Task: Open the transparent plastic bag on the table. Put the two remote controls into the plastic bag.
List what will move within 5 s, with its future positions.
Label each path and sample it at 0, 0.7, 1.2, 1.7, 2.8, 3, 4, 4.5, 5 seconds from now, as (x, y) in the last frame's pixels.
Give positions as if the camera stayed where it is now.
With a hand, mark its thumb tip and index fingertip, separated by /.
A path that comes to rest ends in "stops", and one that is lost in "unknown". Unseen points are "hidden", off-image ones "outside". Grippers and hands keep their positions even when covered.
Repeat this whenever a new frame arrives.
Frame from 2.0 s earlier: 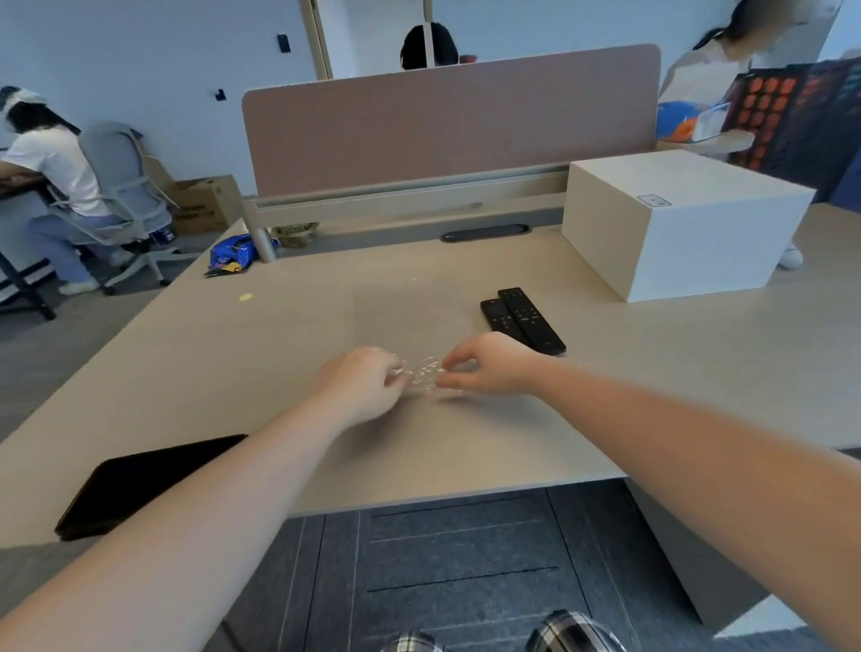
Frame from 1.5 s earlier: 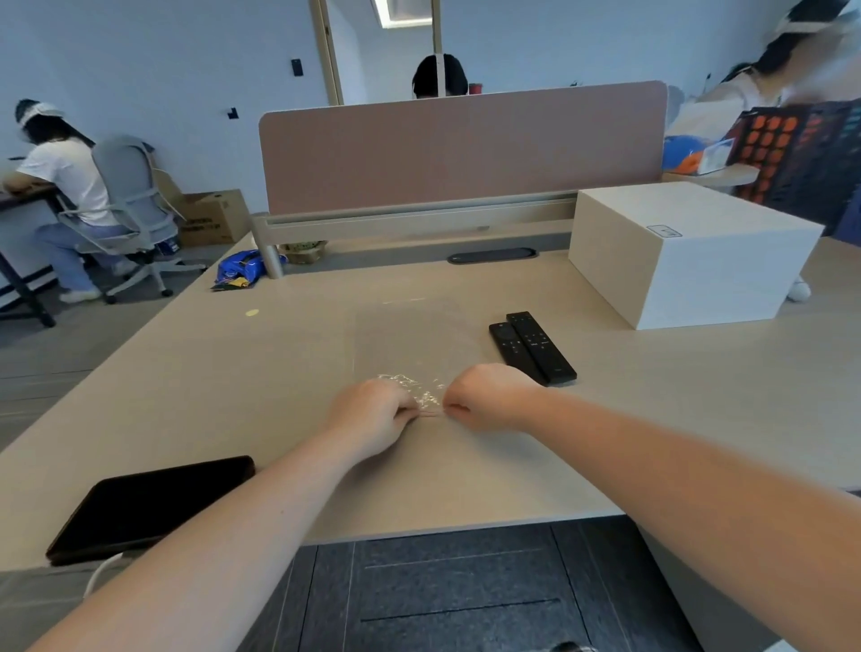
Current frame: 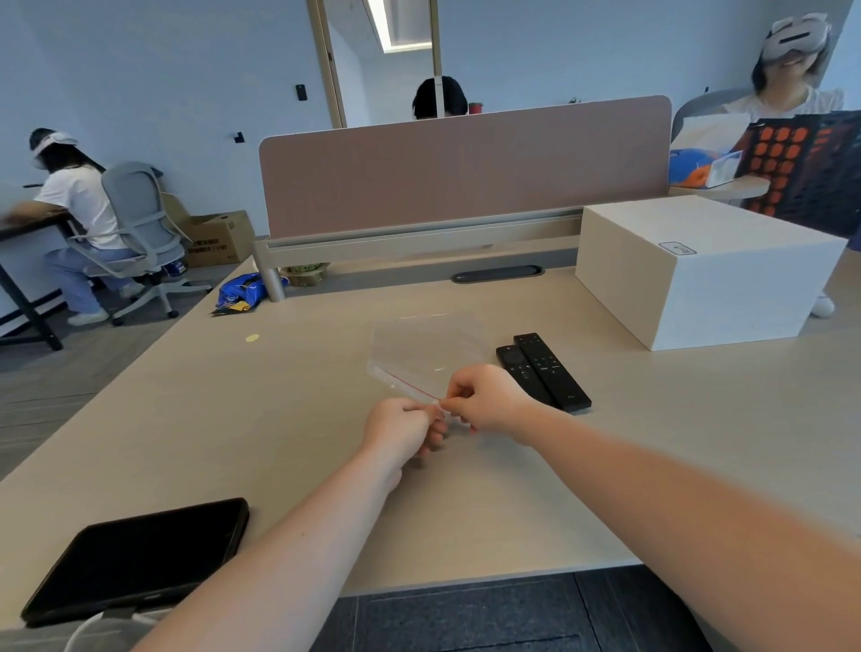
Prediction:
transparent zip plastic bag: (428, 366) (439, 367) (425, 383) (427, 387) (450, 385) (451, 383) (446, 373) (434, 368) (439, 377)
shorter black remote control: (523, 375) (523, 375) (523, 375) (518, 374) (479, 404) (461, 405) (469, 379) (419, 376) (428, 386)
left hand: (435, 411)/(446, 421) (411, 435)/(407, 452) (414, 361)/(417, 368) (414, 373)/(416, 379) (428, 363)/(433, 366) (438, 364)/(442, 366) (459, 374)/(471, 374) (450, 385)/(457, 385) (442, 383)/(441, 393)
right hand: (447, 401)/(451, 410) (484, 318)/(482, 324) (502, 346)/(503, 342) (528, 394)/(528, 385) (512, 419)/(515, 427) (472, 416)/(484, 424) (466, 371)/(466, 376) (442, 401)/(452, 415) (546, 366)/(550, 358)

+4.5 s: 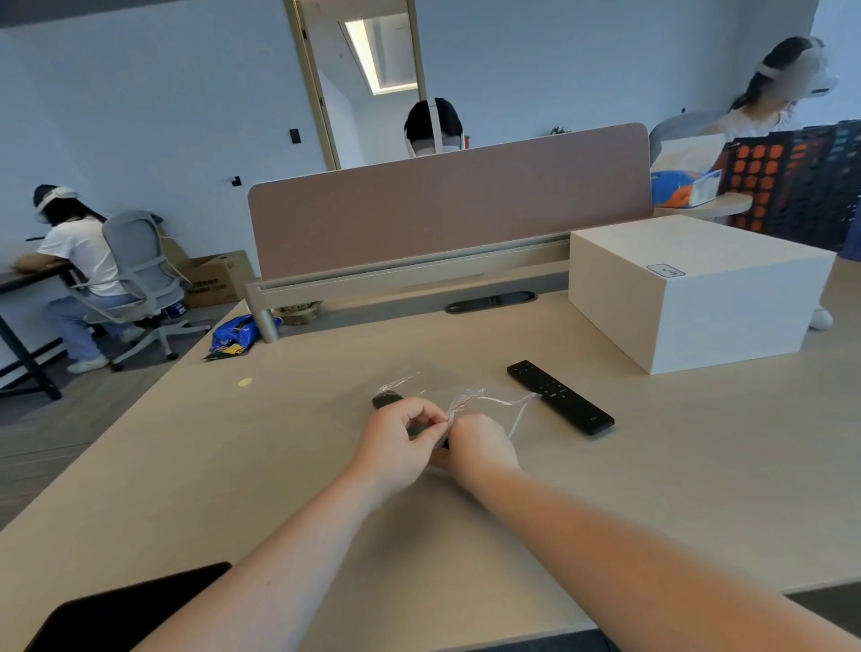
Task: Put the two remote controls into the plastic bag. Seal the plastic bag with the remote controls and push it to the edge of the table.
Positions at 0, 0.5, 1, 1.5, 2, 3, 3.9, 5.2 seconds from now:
transparent zip plastic bag: (424, 410) (430, 418) (433, 420) (434, 429) (431, 418) (410, 414) (399, 413) (410, 426)
shorter black remote control: (410, 418) (420, 429) (420, 429) (420, 429) (420, 429) (420, 429) (420, 429) (398, 432)
longer black remote control: (560, 397) (551, 393) (541, 377) (543, 454) (480, 432) (423, 402) (423, 400) (433, 418)
left hand: (443, 426)/(449, 427) (434, 424)/(433, 435) (435, 425)/(439, 435) (431, 418)/(437, 431) (431, 430)/(440, 436) (431, 437)/(437, 442) (410, 472)/(411, 470) (397, 463)/(383, 474)
right hand: (437, 442)/(448, 457) (541, 400)/(545, 390) (561, 401)/(562, 388) (573, 457)/(572, 449) (488, 440)/(495, 440) (467, 422)/(451, 416) (500, 397)/(493, 402) (430, 487)/(423, 451)

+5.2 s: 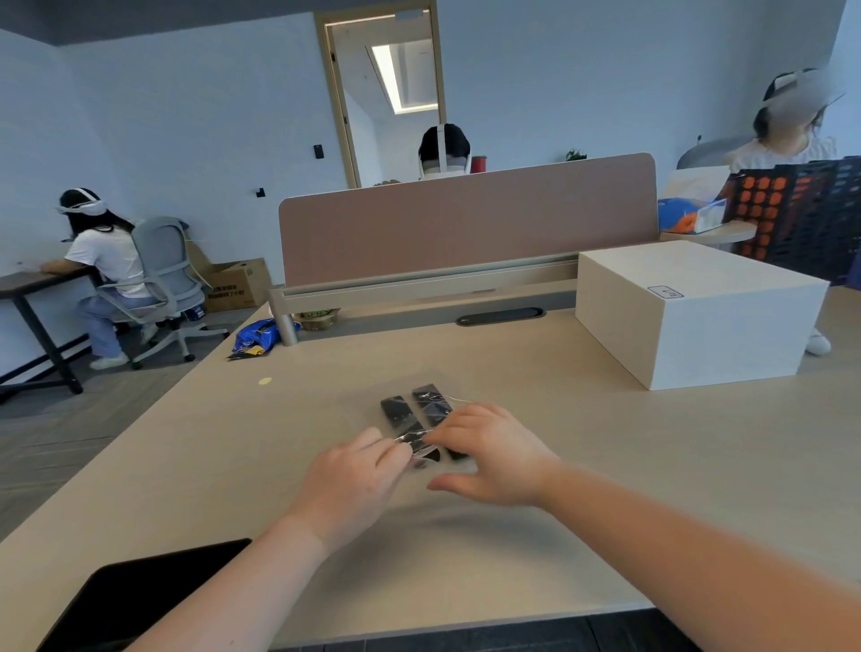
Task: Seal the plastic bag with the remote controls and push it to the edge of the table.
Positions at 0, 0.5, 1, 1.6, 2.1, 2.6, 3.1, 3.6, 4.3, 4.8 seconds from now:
transparent zip plastic bag: (420, 423) (417, 424) (416, 425) (417, 424) (415, 425) (427, 428) (430, 429) (430, 432) (431, 441) (491, 407)
shorter black remote control: (409, 429) (403, 428) (403, 428) (403, 428) (404, 429) (409, 437) (410, 437) (410, 437) (412, 437) (477, 403)
longer black remote control: (441, 418) (439, 417) (438, 417) (439, 417) (438, 418) (448, 424) (447, 424) (447, 427) (451, 426) (503, 401)
left hand: (407, 456)/(393, 466) (399, 464)/(387, 472) (405, 455)/(408, 457) (405, 456)/(408, 458) (405, 464)/(400, 472) (399, 454)/(402, 465) (399, 458)/(400, 468) (410, 482)/(398, 470) (351, 428)/(344, 456) (412, 400)/(410, 416)
right hand: (436, 479)/(431, 448) (433, 468)/(432, 465) (425, 449)/(422, 450) (424, 448)/(424, 454) (469, 469)/(473, 475) (545, 471)/(543, 473) (588, 492)/(571, 480) (552, 452)/(525, 436) (462, 408)/(475, 390) (545, 382)/(526, 360)

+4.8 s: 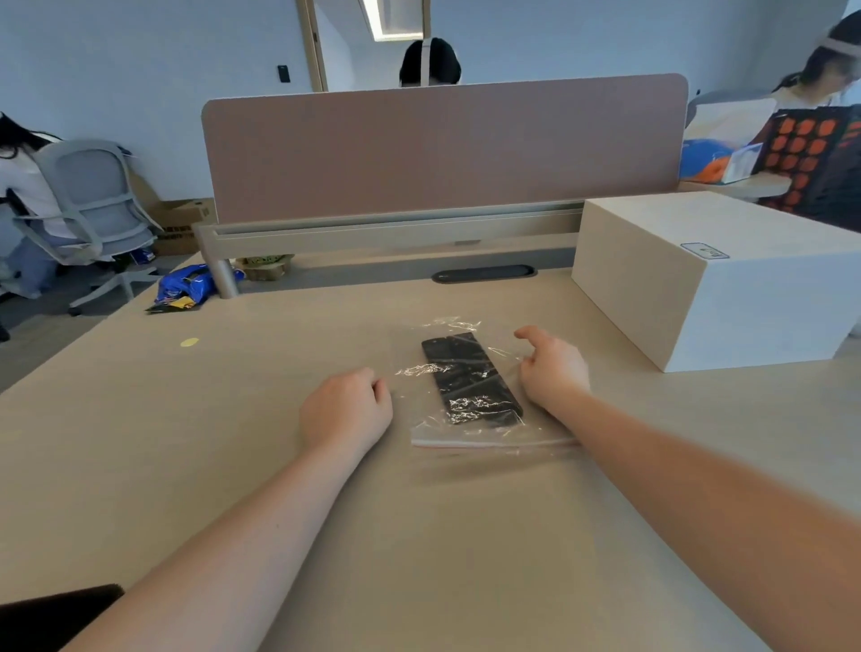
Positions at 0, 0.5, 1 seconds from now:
transparent zip plastic bag: (471, 384) (530, 330) (539, 324)
shorter black remote control: (455, 380) (518, 325) (522, 315)
longer black remote control: (486, 378) (544, 324) (548, 313)
left hand: (372, 377)/(368, 398) (438, 335)/(432, 354) (440, 332)/(432, 352)
right hand: (540, 357)/(517, 329) (586, 311)/(576, 290) (587, 291)/(587, 286)

